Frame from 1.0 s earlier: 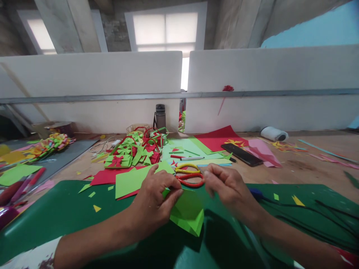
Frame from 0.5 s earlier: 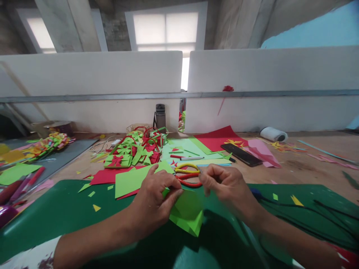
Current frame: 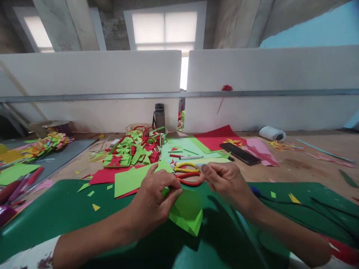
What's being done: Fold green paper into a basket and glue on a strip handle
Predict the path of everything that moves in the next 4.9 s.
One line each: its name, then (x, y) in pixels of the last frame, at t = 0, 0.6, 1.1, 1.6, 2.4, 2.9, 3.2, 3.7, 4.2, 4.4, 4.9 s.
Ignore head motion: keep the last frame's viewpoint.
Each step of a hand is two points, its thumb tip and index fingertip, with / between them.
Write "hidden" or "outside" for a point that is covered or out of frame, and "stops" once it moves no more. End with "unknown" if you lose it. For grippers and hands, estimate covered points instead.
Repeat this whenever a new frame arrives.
folded green paper basket: (186, 211) (186, 212) (187, 191) (183, 204) (176, 218) (169, 226) (170, 223) (171, 216) (173, 215) (170, 223) (172, 223)
blue hot glue gun: (254, 192) (254, 192) (254, 192) (254, 192) (254, 192) (254, 192) (254, 192) (226, 184) (226, 173) (216, 183) (190, 187)
left hand: (179, 188)/(179, 194) (176, 189)/(180, 199) (153, 153)/(160, 153) unknown
right hand: (199, 166)/(197, 178) (192, 189)/(191, 199) (197, 165)/(202, 174) (188, 177)/(194, 184) (183, 195)/(190, 199) (187, 206)/(191, 210) (207, 189)/(208, 191) (239, 191)/(227, 180) (223, 183)/(238, 196) (216, 195)/(227, 205) (200, 205)/(204, 204)

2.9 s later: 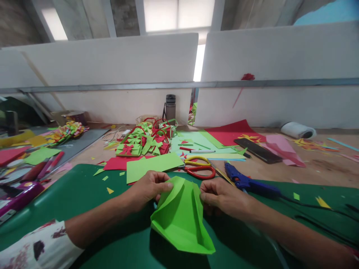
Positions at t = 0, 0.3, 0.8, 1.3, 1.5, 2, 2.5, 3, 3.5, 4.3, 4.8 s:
folded green paper basket: (181, 215) (183, 213) (184, 206) (185, 206) (182, 213) (184, 213) (185, 214) (182, 217) stops
blue hot glue gun: (245, 182) (245, 182) (243, 180) (251, 166) (241, 176) (214, 181) (201, 178) (198, 181) (196, 182) (196, 179) (197, 183)
left hand: (179, 186)/(172, 189) (179, 182)/(173, 191) (174, 182)/(168, 189) (168, 189)/(165, 188) (166, 191)/(164, 191) (166, 192)/(168, 184) (165, 191)/(167, 186) (165, 192)/(166, 187) (162, 191)/(167, 188) (160, 192)/(167, 194) (161, 192)/(169, 194)
right hand: (200, 199)/(204, 203) (222, 184)/(223, 186) (258, 189)/(243, 177) (243, 179)/(259, 195) (235, 190)/(246, 203) (216, 199)/(219, 199) (203, 194)/(208, 193) (200, 196)/(208, 197) (199, 197)/(206, 197) (199, 195)/(212, 198) (202, 199)/(215, 200)

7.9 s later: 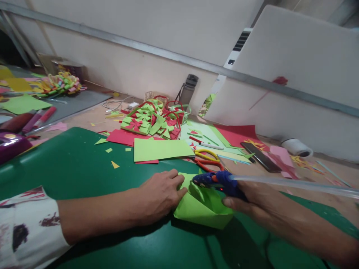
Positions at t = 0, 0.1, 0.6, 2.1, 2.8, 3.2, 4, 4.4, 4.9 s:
folded green paper basket: (202, 203) (202, 203) (200, 201) (197, 203) (195, 202) (194, 203) (195, 202) stops
blue hot glue gun: (222, 182) (221, 178) (265, 162) (254, 178) stops
left hand: (180, 199)/(183, 195) (180, 199)/(183, 195) (179, 198)/(183, 195) (180, 195)/(182, 193) (177, 194)/(185, 188) stops
right hand: (223, 196)/(230, 199) (223, 194)/(227, 197) (249, 178)/(250, 189) (213, 201)/(197, 187) (207, 202)/(193, 187) (204, 198)/(191, 184) (213, 173)/(209, 180) (195, 186)/(209, 193) (208, 188)/(214, 194)

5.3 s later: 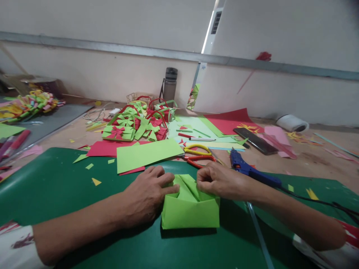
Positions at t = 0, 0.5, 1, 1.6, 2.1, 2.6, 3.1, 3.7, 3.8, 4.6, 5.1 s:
left hand: (166, 199)/(179, 192) (165, 198)/(179, 191) (164, 197)/(178, 192) (168, 195)/(175, 193) (174, 187)/(170, 192) (169, 193)/(176, 193) (165, 195)/(176, 188) (162, 194)/(178, 186) (160, 193)/(178, 187) (162, 190)/(166, 187) (157, 197)/(159, 200)
right hand: (202, 186)/(208, 191) (202, 176)/(207, 188) (201, 193)/(201, 193) (196, 195)/(195, 199) (197, 192)/(190, 189) (196, 197)/(183, 190) (188, 196)/(180, 184) (188, 191)/(178, 181) (192, 190)/(178, 183) (193, 186)/(186, 181) (208, 197)/(201, 190)

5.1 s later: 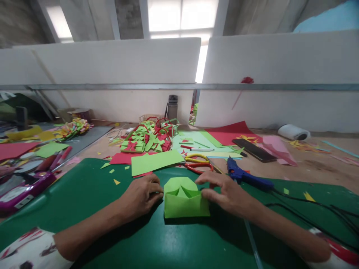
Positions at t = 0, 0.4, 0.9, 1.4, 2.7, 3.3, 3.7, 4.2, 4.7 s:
folded green paper basket: (185, 199) (186, 172) (183, 159) (183, 170) (187, 174) (188, 173) (180, 163) (182, 168) (182, 164)
left hand: (161, 193)/(163, 197) (167, 170)/(174, 170) (178, 162)/(185, 170) (182, 174)/(186, 185) (183, 184)/(178, 190) (184, 181)/(179, 188) (171, 170)/(171, 171) (171, 172)/(172, 174) (172, 170)/(170, 174)
right hand: (201, 191)/(196, 187) (201, 191)/(204, 195) (201, 180)/(199, 165) (184, 186)/(189, 192) (191, 195)/(186, 202) (187, 193)/(185, 199) (208, 171)/(203, 170) (204, 176)/(200, 177) (202, 178)/(204, 176)

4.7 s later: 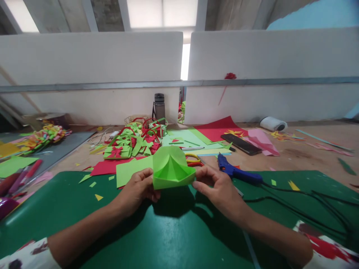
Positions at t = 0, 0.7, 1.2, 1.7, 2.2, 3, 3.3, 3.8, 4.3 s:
folded green paper basket: (172, 168) (173, 181) (174, 188) (174, 194) (174, 197) (173, 202) (174, 197) (174, 202) (179, 185)
left hand: (161, 176)/(159, 181) (165, 180)/(168, 183) (168, 187)/(173, 189) (169, 190)/(168, 199) (170, 195)/(170, 204) (167, 190)/(163, 203) (167, 188)/(166, 197) (167, 189)/(168, 195) (185, 227)/(184, 212)
right hand: (194, 181)/(195, 179) (194, 204)/(188, 207) (184, 216)/(173, 213) (185, 230)/(173, 223) (184, 225)/(174, 225) (194, 208)/(188, 207) (200, 194)/(195, 199) (194, 195)/(200, 205) (194, 192)/(199, 202)

